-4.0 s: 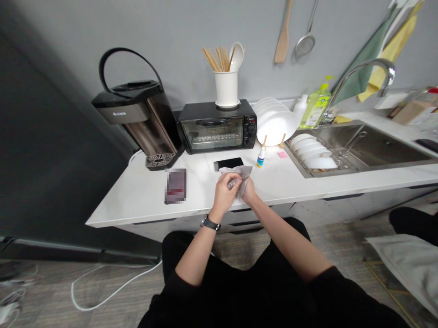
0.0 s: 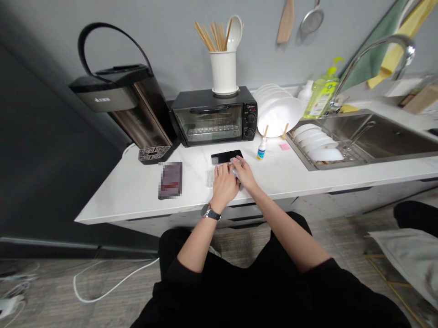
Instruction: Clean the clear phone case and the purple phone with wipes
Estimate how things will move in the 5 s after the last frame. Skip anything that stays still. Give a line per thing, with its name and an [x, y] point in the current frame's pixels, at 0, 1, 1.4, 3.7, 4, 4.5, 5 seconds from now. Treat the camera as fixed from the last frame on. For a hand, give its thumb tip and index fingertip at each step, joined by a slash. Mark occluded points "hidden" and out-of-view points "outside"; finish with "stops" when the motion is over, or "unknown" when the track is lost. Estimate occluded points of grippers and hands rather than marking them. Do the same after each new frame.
clear phone case: [222, 178] [222, 177] [222, 177] hidden [239, 172] stops
light grey wipe: hidden [235, 169] [237, 167] [219, 183] [231, 176] [219, 188] [218, 186]

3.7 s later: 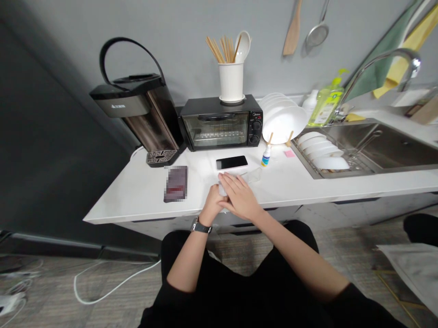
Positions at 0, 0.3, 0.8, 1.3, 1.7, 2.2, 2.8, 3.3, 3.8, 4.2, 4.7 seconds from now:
light grey wipe: [224, 188] [236, 181] [223, 193] [223, 191] [224, 190] [223, 187] [235, 184] [223, 196] [229, 191] [225, 197] [228, 193]
right hand: [220, 200]/[221, 174] [227, 190]/[231, 168] [220, 195]/[222, 179] [220, 198]/[221, 181] [221, 199]/[225, 176] [218, 203]/[222, 176] [229, 194]/[230, 174] [221, 202]/[223, 179] [229, 190]/[225, 176] [223, 184]/[224, 183] [227, 181]/[222, 178]

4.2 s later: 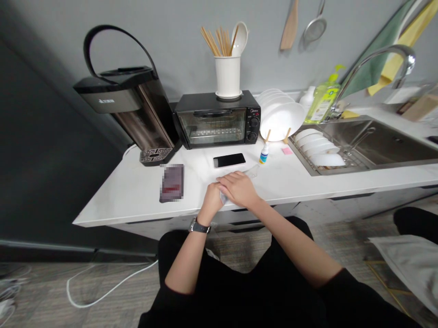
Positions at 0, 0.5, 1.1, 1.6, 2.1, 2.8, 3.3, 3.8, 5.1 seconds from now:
clear phone case: [242, 177] [241, 177] [242, 177] [241, 177] [232, 182] [235, 192] [232, 198] [235, 194] [237, 176]
light grey wipe: [224, 196] [227, 192] [235, 180] [228, 190] [237, 184] [245, 176] [242, 180] [241, 177] [249, 173]
left hand: [225, 188]/[229, 193] [226, 187]/[230, 192] [227, 187]/[232, 191] [225, 189]/[229, 194] [232, 170]/[227, 171] [240, 178]/[237, 180] [241, 183]/[237, 179] [242, 182]/[234, 185] [231, 182]/[226, 173]
right hand: [221, 183]/[222, 182] [226, 180]/[221, 177] [234, 173]/[236, 178] [226, 178]/[231, 183] [239, 171]/[238, 177] [249, 166]/[242, 170] [241, 175]/[246, 177] [248, 171]/[242, 167] [254, 165]/[260, 175]

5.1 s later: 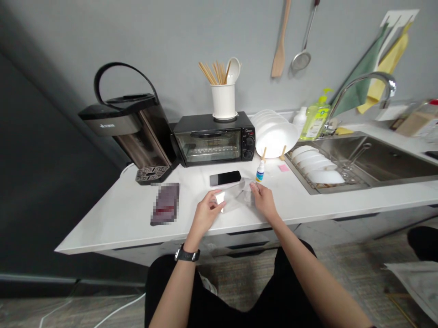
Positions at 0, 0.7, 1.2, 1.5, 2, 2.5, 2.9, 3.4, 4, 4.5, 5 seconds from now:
clear phone case: [233, 196] [232, 195] [231, 197] [230, 196] [229, 198] [229, 196] [228, 194] [228, 196] [224, 193] [227, 195] [225, 198]
left hand: [225, 202]/[221, 192] [220, 199]/[217, 188] [219, 199]/[216, 188] [218, 198]/[215, 189] [218, 197]/[214, 189] [219, 198]/[214, 190] [218, 197]/[213, 189] [217, 197]/[213, 188] [215, 196]/[209, 188] [217, 197]/[212, 186] [213, 195]/[206, 189]
right hand: [250, 184]/[256, 194] [245, 191]/[253, 195] [244, 191]/[253, 197] [245, 194]/[243, 195] [242, 193]/[242, 196] [243, 192]/[241, 193] [242, 189]/[239, 189] [235, 204]/[235, 195] [248, 186]/[244, 191] [243, 190]/[253, 199] [235, 196]/[241, 204]

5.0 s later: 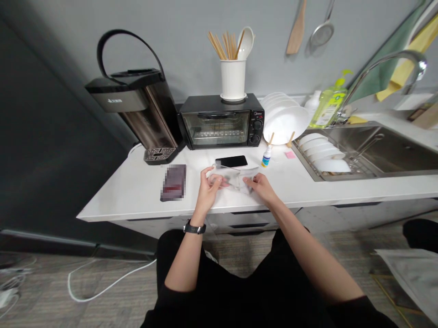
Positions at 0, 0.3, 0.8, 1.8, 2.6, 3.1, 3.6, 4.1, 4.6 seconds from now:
clear phone case: [231, 179] [222, 180] [226, 191] [227, 191] [222, 192] [228, 174] [228, 175] [232, 179] [248, 179]
light grey wipe: [244, 179] [248, 178] [243, 187] [229, 183] [224, 185] [235, 182] [235, 180] [239, 178] [250, 181]
left hand: [220, 176]/[213, 170] [220, 176]/[214, 172] [224, 178]/[221, 173] [223, 177]/[221, 171] [219, 178]/[216, 166] [228, 182]/[227, 170] [226, 180]/[225, 171] [225, 182]/[227, 176] [233, 180]/[234, 173]
right hand: [241, 178]/[246, 186] [238, 181]/[238, 179] [238, 177]/[233, 178] [234, 175]/[232, 176] [226, 179]/[232, 186] [238, 167]/[239, 175] [231, 175]/[232, 175] [235, 174]/[235, 174] [242, 179]/[242, 179]

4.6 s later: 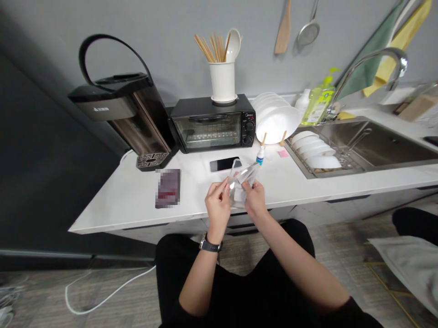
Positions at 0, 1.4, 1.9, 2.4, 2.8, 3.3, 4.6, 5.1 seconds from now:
light grey wipe: [244, 184] [259, 177] [258, 176] [255, 178] [248, 179] [244, 178] [237, 178] [245, 178]
purple phone: [225, 164] [229, 163] [225, 158] [224, 181] [226, 184] stops
left hand: [227, 184]/[228, 177] [227, 171]/[226, 159] [227, 163]/[224, 158] [228, 185]/[225, 180] [225, 187]/[222, 177] [228, 194]/[216, 177] [227, 200]/[218, 186] [228, 200]/[219, 187]
right hand: [236, 183]/[236, 182] [270, 166]/[261, 164] [269, 166]/[260, 164] [258, 173]/[255, 169] [251, 176]/[253, 168] [249, 177]/[255, 175] [227, 190]/[232, 170] [231, 192]/[234, 172]

